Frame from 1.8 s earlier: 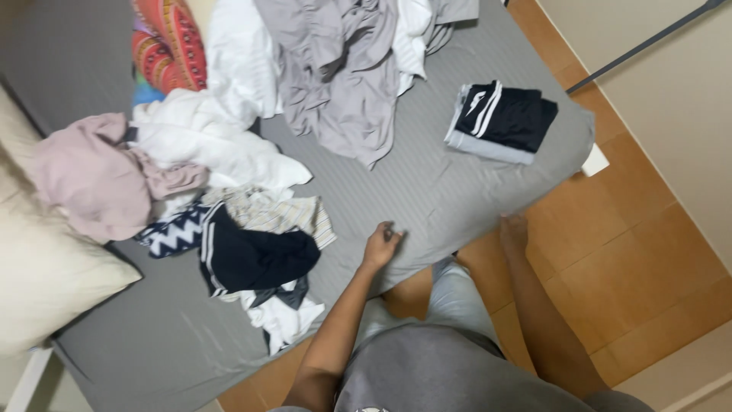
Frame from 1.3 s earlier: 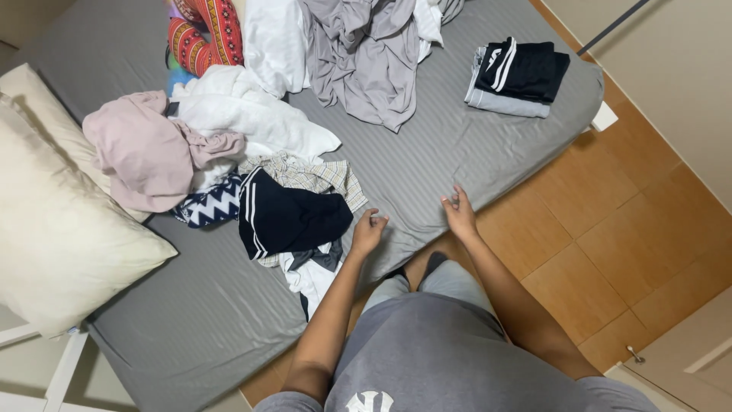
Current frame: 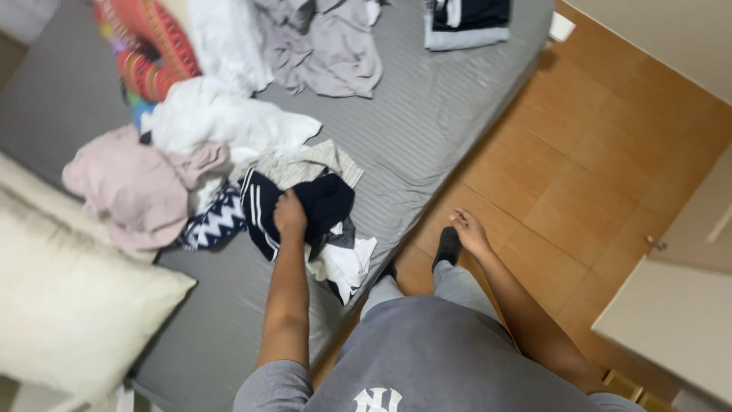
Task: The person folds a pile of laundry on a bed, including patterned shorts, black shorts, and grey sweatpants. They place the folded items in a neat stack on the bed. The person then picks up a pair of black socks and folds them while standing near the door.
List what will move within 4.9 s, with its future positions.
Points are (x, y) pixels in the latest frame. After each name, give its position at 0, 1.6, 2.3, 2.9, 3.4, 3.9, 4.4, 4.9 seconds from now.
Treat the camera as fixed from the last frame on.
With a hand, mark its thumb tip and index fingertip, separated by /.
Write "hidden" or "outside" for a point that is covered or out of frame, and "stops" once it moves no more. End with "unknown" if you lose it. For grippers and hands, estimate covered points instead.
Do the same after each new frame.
black shorts with white-striped hems: (297, 211) (699, 184) outside (701, 192) outside outside outside (685, 191)
beige paneled door: (700, 220) outside outside outside stops
left hand: (292, 201)/(289, 197) outside outside outside outside outside outside outside
right hand: (452, 216)/(457, 208) outside outside outside outside outside outside outside

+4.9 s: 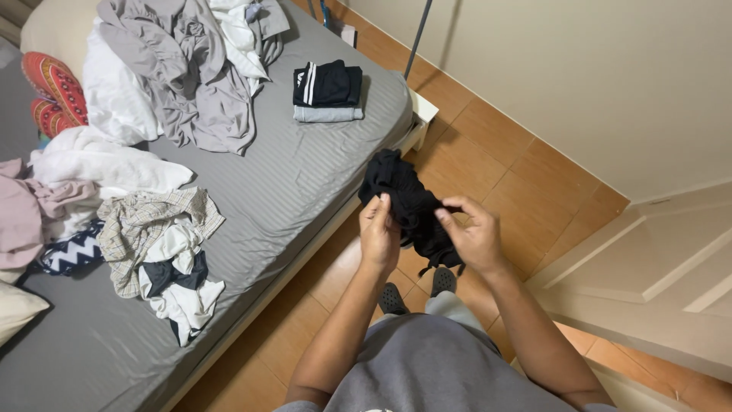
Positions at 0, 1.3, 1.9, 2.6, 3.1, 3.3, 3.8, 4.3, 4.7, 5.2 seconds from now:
black shorts with white-striped hems: (412, 212) (438, 231) (442, 234) (431, 232) (426, 237) (426, 233) (417, 231) (414, 228) (406, 230) (413, 237)
left hand: (386, 194)/(393, 211) (429, 217)/(434, 189) (430, 208)/(420, 213) (433, 199)/(431, 196) (423, 208)/(420, 208) (426, 206)/(420, 206) (413, 200)/(410, 201) (421, 201)/(414, 203) (419, 199)/(416, 197) (418, 196)/(416, 199)
right hand: (439, 215)/(443, 200) (463, 205)/(470, 204) (478, 205)/(480, 195) (444, 205)/(442, 191) (449, 195)/(444, 194) (439, 191)/(432, 185) (444, 202)/(437, 189) (441, 187)/(444, 171) (428, 205)/(432, 196) (438, 213)/(435, 206)

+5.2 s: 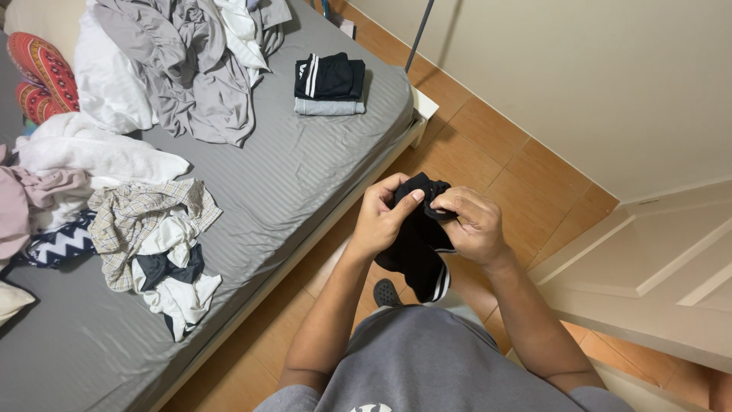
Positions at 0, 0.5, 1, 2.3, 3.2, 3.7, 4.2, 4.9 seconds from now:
black shorts with white-striped hems: (416, 236) (412, 221) (412, 231) (416, 228) (406, 261) (396, 233) (384, 206) (316, 163)
left hand: (421, 194)/(419, 197) (421, 197)/(415, 204) (411, 188)/(411, 191) (417, 189)/(422, 190) (408, 226)/(414, 216) (372, 222)/(358, 221) (332, 191)/(312, 197) (239, 151)/(227, 162)
right hand: (441, 211)/(439, 204) (428, 203)/(433, 192) (435, 215)/(425, 206) (427, 204)/(430, 197) (430, 226)/(429, 211) (432, 211)/(434, 211) (440, 189)/(456, 168) (377, 138)/(392, 126)

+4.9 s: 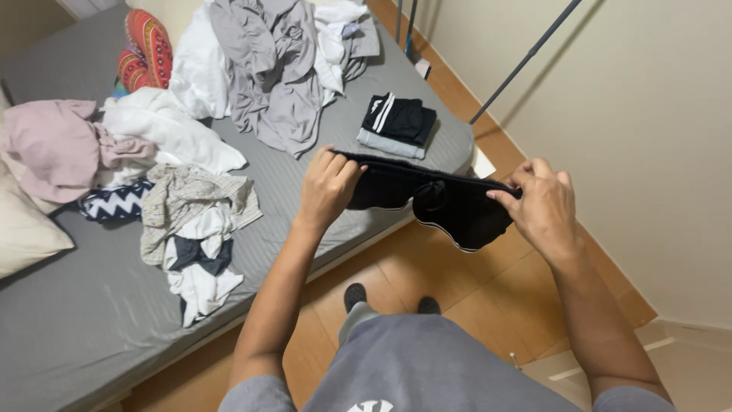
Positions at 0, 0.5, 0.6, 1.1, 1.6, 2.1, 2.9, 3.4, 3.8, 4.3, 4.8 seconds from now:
black shorts with white-striped hems: (428, 198) (382, 192) (384, 191) (406, 194) (421, 190) (426, 188) (354, 173) (350, 157) (347, 130) (291, 141) (306, 137)
left hand: (364, 167)/(351, 173) (327, 150)/(317, 152) (326, 148)/(315, 151) (339, 152)/(334, 150) (356, 149)/(354, 140) (354, 152)/(353, 137) (313, 122)/(303, 114) (298, 106)/(301, 92) (278, 99)/(285, 78) (202, 102)/(155, 97) (309, 86)/(306, 63)
right hand: (491, 193)/(508, 187) (453, 192)/(464, 192) (456, 194)/(477, 200) (476, 184)/(505, 194) (499, 174)/(503, 166) (512, 170)/(526, 174) (419, 168)/(407, 161) (431, 166)/(436, 157) (447, 139)/(454, 131) (434, 188)/(454, 186) (335, 80)/(351, 56)

